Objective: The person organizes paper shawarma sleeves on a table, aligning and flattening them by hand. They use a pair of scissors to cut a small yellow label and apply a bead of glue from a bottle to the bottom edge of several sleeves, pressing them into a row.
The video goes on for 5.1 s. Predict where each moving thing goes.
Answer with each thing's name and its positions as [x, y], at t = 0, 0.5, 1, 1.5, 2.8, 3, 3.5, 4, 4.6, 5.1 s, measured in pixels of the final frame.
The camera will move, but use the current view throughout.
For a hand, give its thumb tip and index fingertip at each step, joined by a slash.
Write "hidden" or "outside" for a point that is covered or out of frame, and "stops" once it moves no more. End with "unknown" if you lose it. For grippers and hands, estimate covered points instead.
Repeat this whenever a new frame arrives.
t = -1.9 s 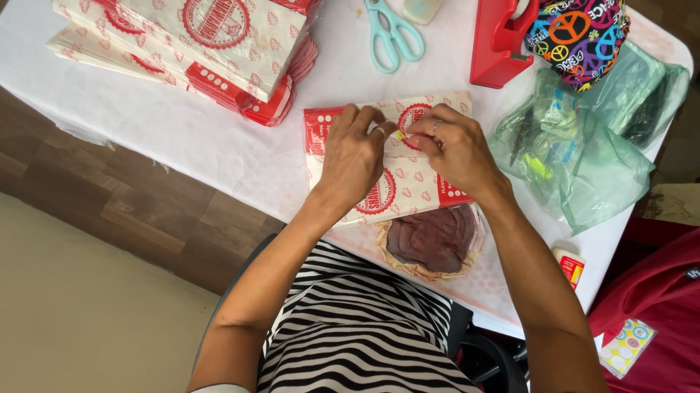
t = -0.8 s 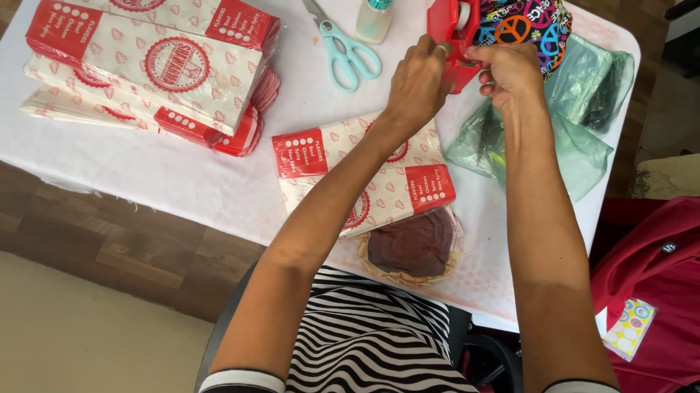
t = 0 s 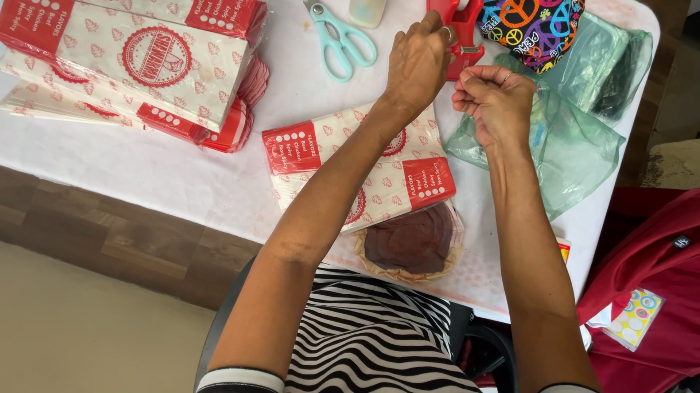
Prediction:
plastic-wrapped pack of shawarma sleeves with yellow label: [359, 169] [359, 169] [359, 169] [359, 169] [363, 163] [360, 164] [357, 169] [376, 169] [164, 23] [138, 37]
left hand: [446, 52]/[446, 44] [430, 59]/[431, 27] [375, 160]/[375, 151] [356, 159]/[354, 147] [357, 160]/[362, 86] [353, 158]/[342, 93] [281, 145]/[273, 120] [304, 183]/[280, 168] outside [108, 70]/[78, 79]
right hand: [462, 75]/[465, 74] [500, 87]/[499, 71] [398, 157]/[389, 134] [382, 168]/[379, 157] [359, 168]/[383, 170] [377, 178]/[389, 174] [420, 152]/[445, 139] [431, 153]/[445, 130] [216, 51]/[218, 38] [167, 58]/[191, 64]

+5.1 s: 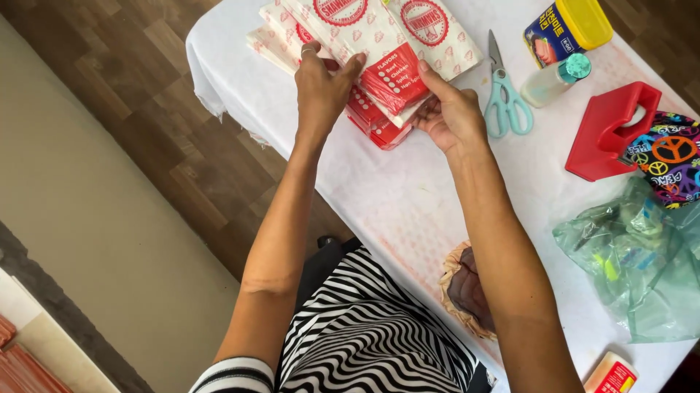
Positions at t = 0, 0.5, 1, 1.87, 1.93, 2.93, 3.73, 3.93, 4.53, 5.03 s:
plastic-wrapped pack of shawarma sleeves with yellow label: [383, 38] [354, 43] [351, 40] outside outside [413, 7] stops
stack of tapered shawarma sleeves: [284, 60] [284, 60] [284, 60] [284, 60] [284, 60] [331, 89] [512, 197] [518, 195] [336, 104] [214, 144]
round maroon cloth pad with beige frill: [467, 290] [467, 290] [467, 290] [467, 290] [467, 290] [467, 290] [467, 290] [467, 290] [458, 275] [435, 169]
red rubber band: hidden hidden hidden hidden hidden hidden [499, 227] [554, 278] hidden hidden
left hand: [361, 52]/[319, 46] [345, 78]/[324, 89] [358, 86]/[326, 88] outside outside [342, 107]/[338, 123] [516, 195]/[503, 188] [521, 187]/[514, 185] [359, 106]/[353, 88] [189, 102]/[189, 73]
right hand: [418, 65]/[418, 74] outside outside unknown

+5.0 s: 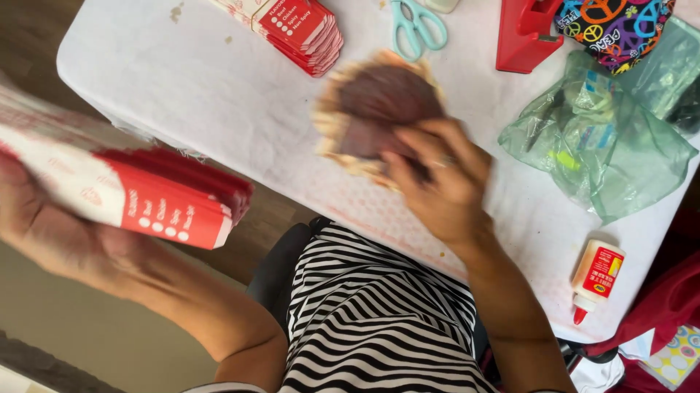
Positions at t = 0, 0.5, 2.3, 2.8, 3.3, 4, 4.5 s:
stack of tapered shawarma sleeves: [93, 180] [306, 70] [413, 135] [408, 135] [414, 140] stops
round maroon cloth pad with beige frill: [381, 118] [276, 102] stops
translucent green plastic bag: [593, 140] [593, 140] hidden [646, 83] [644, 88] [660, 125] [660, 125]
red rubber band: hidden [462, 110] [607, 139] stops
left hand: [9, 152]/[9, 119] [322, 65]/[302, 65] [415, 184]/[405, 118] [420, 181]/[400, 123] [425, 171]/[420, 141] [482, 215]/[491, 208] [477, 272]/[478, 270]
right hand: [385, 148]/[398, 130] [467, 107]/[467, 91] unknown

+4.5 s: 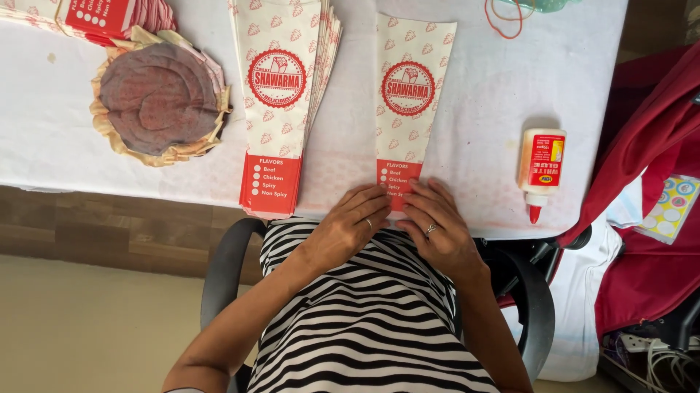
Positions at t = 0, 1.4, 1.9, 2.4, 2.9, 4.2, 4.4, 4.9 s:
white glue bottle with red label and nozzle: [542, 166] [546, 160] [560, 136] [415, 8] stops
single paper shawarma sleeve: [407, 109] [423, 116] [461, 122] [488, 138] [559, 128] [573, 125] stops
single paper shawarma sleeve: hidden hidden hidden hidden hidden [446, 119] [465, 114] [471, 116]
left hand: [392, 214]/[393, 211] [395, 210]/[416, 178] [427, 214]/[449, 183] [451, 221]/[471, 193] [520, 218]/[538, 188] [446, 159]/[452, 116] [445, 196]/[445, 191] [451, 216]/[449, 213]
right hand: [395, 220]/[401, 208] [533, 183]/[555, 173] [545, 159]/[591, 134] [436, 30]/outside [601, 194]/[606, 190] [440, 217]/[443, 205] [444, 210]/[451, 195] [454, 221]/[457, 215]

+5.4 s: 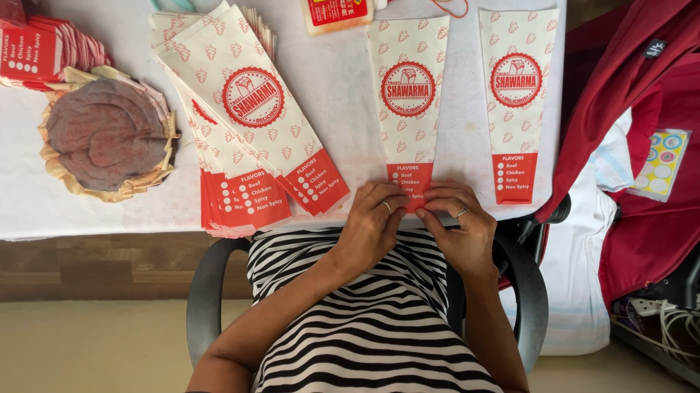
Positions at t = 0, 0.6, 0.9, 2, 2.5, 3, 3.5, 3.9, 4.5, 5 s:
single paper shawarma sleeve: [515, 104] [530, 108] [544, 108] [535, 107] [535, 107] [535, 107] [535, 107] [535, 107] [541, 107] [534, 108]
single paper shawarma sleeve: [408, 111] [458, 108] [483, 103] [486, 105] stops
single paper shawarma sleeve: hidden hidden hidden [370, 112] [387, 110] [391, 109] [392, 111] [393, 111] [443, 108] [443, 110]
left hand: [405, 206]/[408, 201] [444, 210]/[461, 185] [470, 204]/[487, 181] [391, 191]/[407, 167] [355, 218]/[372, 196] [390, 215]/[387, 210] [389, 206]/[389, 203] [390, 205]/[402, 193] [430, 205]/[449, 191] [368, 185]/[377, 158]
right hand: [415, 206]/[424, 206] [509, 198]/[518, 181] [513, 196]/[525, 181] [412, 209]/[414, 193] [383, 225]/[384, 196] [397, 221]/[400, 210] [397, 206]/[404, 207] [458, 201]/[457, 190] [478, 201]/[487, 185] [430, 208]/[437, 190]

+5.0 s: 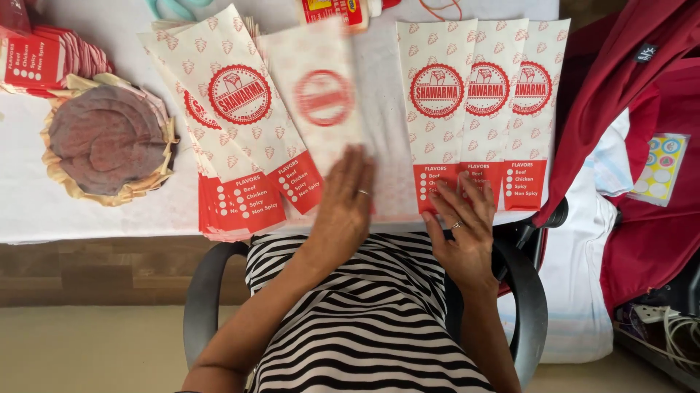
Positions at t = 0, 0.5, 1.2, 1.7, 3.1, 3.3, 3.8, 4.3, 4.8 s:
single paper shawarma sleeve: [327, 116] [382, 119] [377, 116] [379, 115] [383, 121] stops
single paper shawarma sleeve: hidden hidden hidden hidden [237, 113] [284, 117] [310, 137] [312, 124] [346, 125]
left hand: [363, 189]/[372, 162] [366, 182]/[371, 168] [384, 221]/[382, 218] [383, 215]/[381, 213] [293, 174]/[292, 142] [322, 182]/[326, 154] [321, 183]/[312, 165] [301, 163]/[298, 153] [316, 141]/[321, 121]
right hand: [425, 211]/[431, 193] [412, 217]/[420, 200] [389, 222]/[390, 211] [395, 214]/[397, 215] [392, 215]/[393, 198] stops

